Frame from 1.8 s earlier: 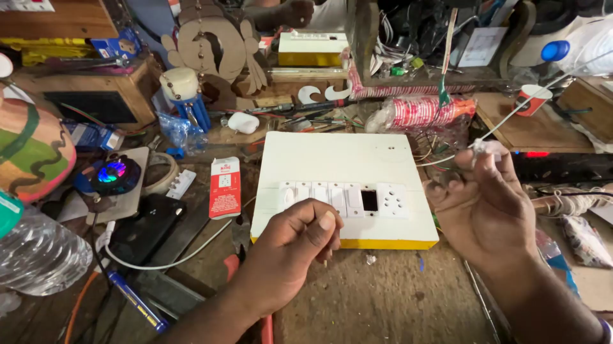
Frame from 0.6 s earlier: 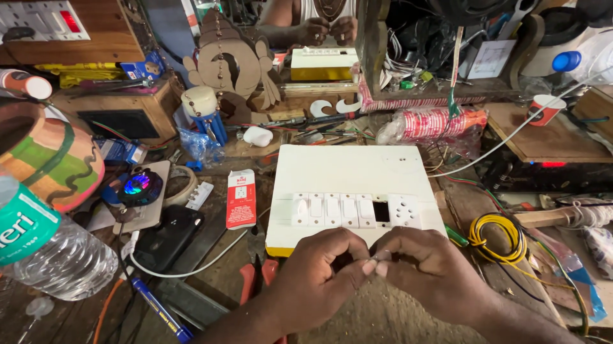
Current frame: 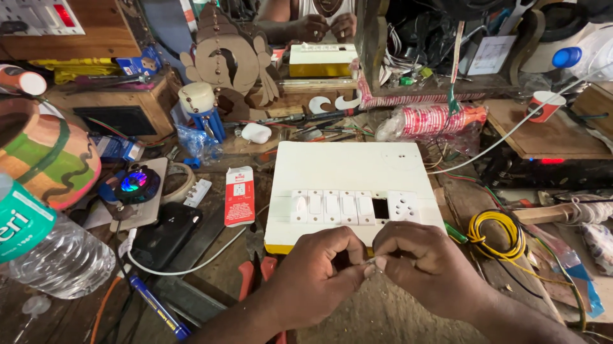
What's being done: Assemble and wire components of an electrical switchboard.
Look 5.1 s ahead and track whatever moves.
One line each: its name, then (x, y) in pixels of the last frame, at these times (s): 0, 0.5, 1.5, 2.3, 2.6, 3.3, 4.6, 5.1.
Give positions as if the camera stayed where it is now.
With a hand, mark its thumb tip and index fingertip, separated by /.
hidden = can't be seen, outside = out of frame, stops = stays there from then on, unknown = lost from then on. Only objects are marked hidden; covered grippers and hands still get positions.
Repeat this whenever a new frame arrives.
small clear plastic screw packet: (372, 263) (375, 265) (366, 257) (361, 249) (346, 234) hidden hidden hidden
green screwdriver: (456, 233) (456, 233) (456, 233) (456, 233) (448, 223) (430, 202) (372, 240) (386, 212)
left hand: (371, 271)/(356, 271) (373, 271)/(360, 270) (378, 271)/(358, 277) (369, 257)/(369, 257) (357, 244)/(358, 235) (326, 213)/(332, 219) (339, 236)/(341, 231) (334, 223)/(336, 221)
right hand: (383, 263)/(381, 265) (387, 265)/(380, 261) (380, 265)/(381, 262) (456, 197)/(449, 192) (435, 232)/(438, 202) (439, 210)/(430, 184) (372, 256)/(367, 230) (384, 232)/(380, 202)

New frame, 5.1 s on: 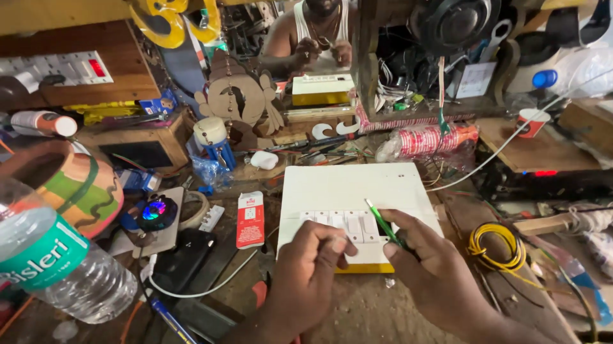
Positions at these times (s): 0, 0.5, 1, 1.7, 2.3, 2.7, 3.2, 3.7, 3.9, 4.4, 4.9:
small clear plastic screw packet: hidden (357, 257) (374, 270) (364, 268) (361, 268) (382, 271) (369, 282) (369, 270) (368, 272) (370, 280) (365, 286)
green screwdriver: (388, 231) (386, 239) (387, 244) (385, 247) (387, 244) (408, 249) (387, 252) (392, 249) (391, 252) (389, 254) (385, 259)
left hand: (339, 243)/(341, 242) (360, 258)/(362, 260) (370, 267)/(367, 271) (360, 258)/(355, 266) (347, 252)/(347, 256) (352, 275)/(353, 277) (343, 309)/(346, 300) (368, 273)/(364, 276) (363, 275)/(361, 275) (367, 277)/(365, 276) (366, 282)/(359, 267)
right hand: (388, 251)/(383, 222) (371, 281)/(373, 257) (377, 278)/(379, 268) (369, 280)/(380, 280) (371, 281)/(382, 278) (386, 283)/(399, 271) (380, 282)/(374, 271) (382, 277)/(371, 275) (378, 281)/(375, 273) (379, 282)/(376, 276) (380, 287)/(370, 276)

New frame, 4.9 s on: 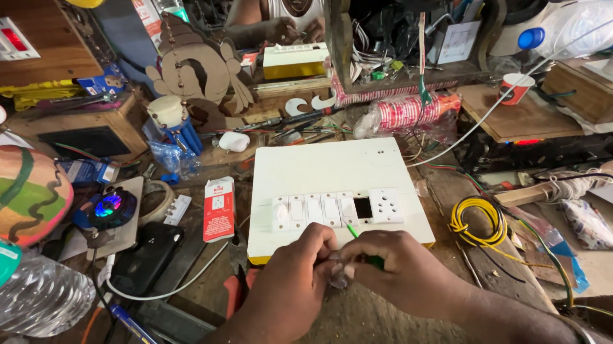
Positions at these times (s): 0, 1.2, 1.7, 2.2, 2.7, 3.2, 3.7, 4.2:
small clear plastic screw packet: (338, 269) (345, 277) (343, 278) (351, 276) (346, 279) (341, 276) (346, 286) (341, 286)
green screwdriver: (358, 238) (359, 246) (356, 248) (365, 243) (359, 246) (362, 251) (392, 243) (498, 171)
left hand: (338, 264)/(330, 250) (345, 272)/(334, 259) (336, 274)/(335, 260) (355, 276)/(341, 253) (345, 277)/(336, 264) (339, 260)/(326, 262) (323, 242)/(314, 240) (328, 290)/(336, 273)
right hand: (353, 268)/(343, 258) (357, 278)/(349, 268) (357, 281)/(357, 276) (359, 275)/(355, 268) (360, 281)/(356, 273) (360, 277)/(345, 268) (378, 262)/(376, 265) (533, 164)/(513, 168)

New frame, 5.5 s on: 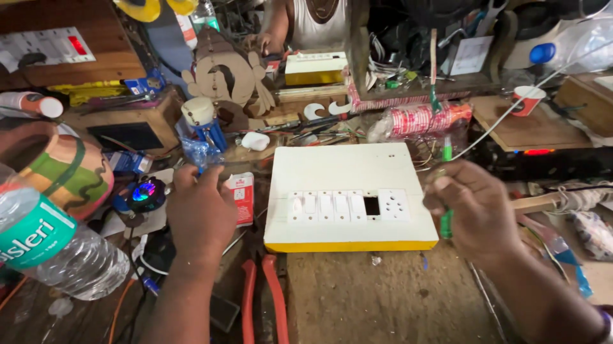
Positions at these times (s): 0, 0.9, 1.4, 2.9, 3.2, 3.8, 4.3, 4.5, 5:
green screwdriver: (446, 186) (409, 212) (408, 212) (395, 282) stops
left hand: (225, 187)/(218, 169) (381, 226)/(379, 215) (374, 229)/(377, 221) (374, 220)/(370, 221) (377, 224)/(366, 231) (374, 224)/(371, 218) (376, 224)/(365, 228) (380, 225)/(370, 232) (378, 225)/(369, 234)
right hand: (441, 181)/(435, 183) (391, 228)/(393, 218) (389, 231)/(391, 221) (381, 230)/(381, 224) (385, 233)/(385, 228) (383, 231)/(383, 228) (381, 235)/(385, 235) (381, 233)/(385, 231) (383, 238)/(385, 232)

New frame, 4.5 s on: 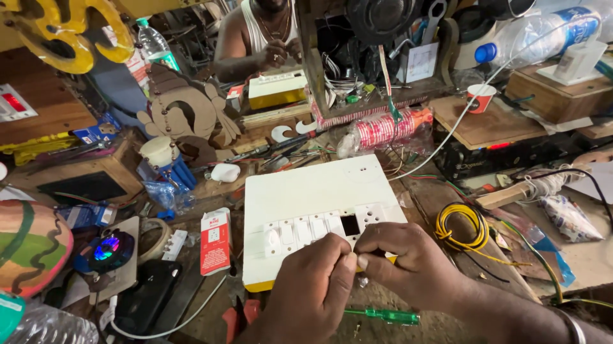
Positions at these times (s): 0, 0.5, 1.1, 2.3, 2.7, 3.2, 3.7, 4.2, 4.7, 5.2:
left hand: (353, 258)/(345, 265) (352, 257)/(344, 267) (351, 255)/(347, 269) (356, 257)/(349, 268) (356, 255)/(347, 271) (356, 255)/(349, 269) (352, 252)/(351, 270) (352, 252)/(349, 269) (343, 241)/(335, 256) (328, 234)/(327, 232)
right hand: (357, 263)/(362, 260) (360, 268)/(361, 261) (364, 267)/(361, 261) (363, 263)/(366, 257) (365, 262)/(366, 257) (365, 265)/(365, 259) (364, 266)/(365, 260) (363, 265)/(365, 253) (367, 261)/(359, 253) (361, 284)/(357, 274)

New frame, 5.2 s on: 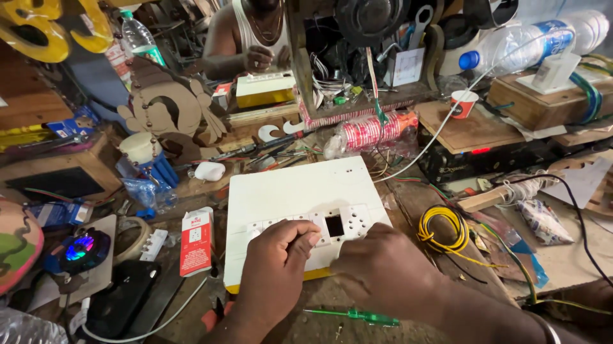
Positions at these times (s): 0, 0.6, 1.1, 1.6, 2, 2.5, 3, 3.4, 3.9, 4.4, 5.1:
white switch module: (153, 245) (153, 245) (153, 245) hidden hidden hidden (208, 205) (320, 218) (336, 222) stops
left hand: (314, 234)/(313, 233) (332, 253)/(328, 238) (329, 285)/(333, 244) (198, 227)/(195, 211) (135, 251)/(138, 248) (137, 252)/(137, 239) (206, 210)/(206, 178) (332, 235)/(334, 206) (341, 234)/(336, 212) (343, 235)/(334, 208) (342, 235)/(335, 205)
right hand: (346, 286)/(342, 275) (348, 244)/(340, 224) (354, 228)/(346, 221) (344, 227)/(336, 218) (341, 229)/(334, 217) (341, 224)/(337, 208) (535, 138)/(533, 138) (544, 139)/(535, 142) (539, 141)/(532, 142) (536, 142)/(527, 143) (548, 140)/(536, 144)

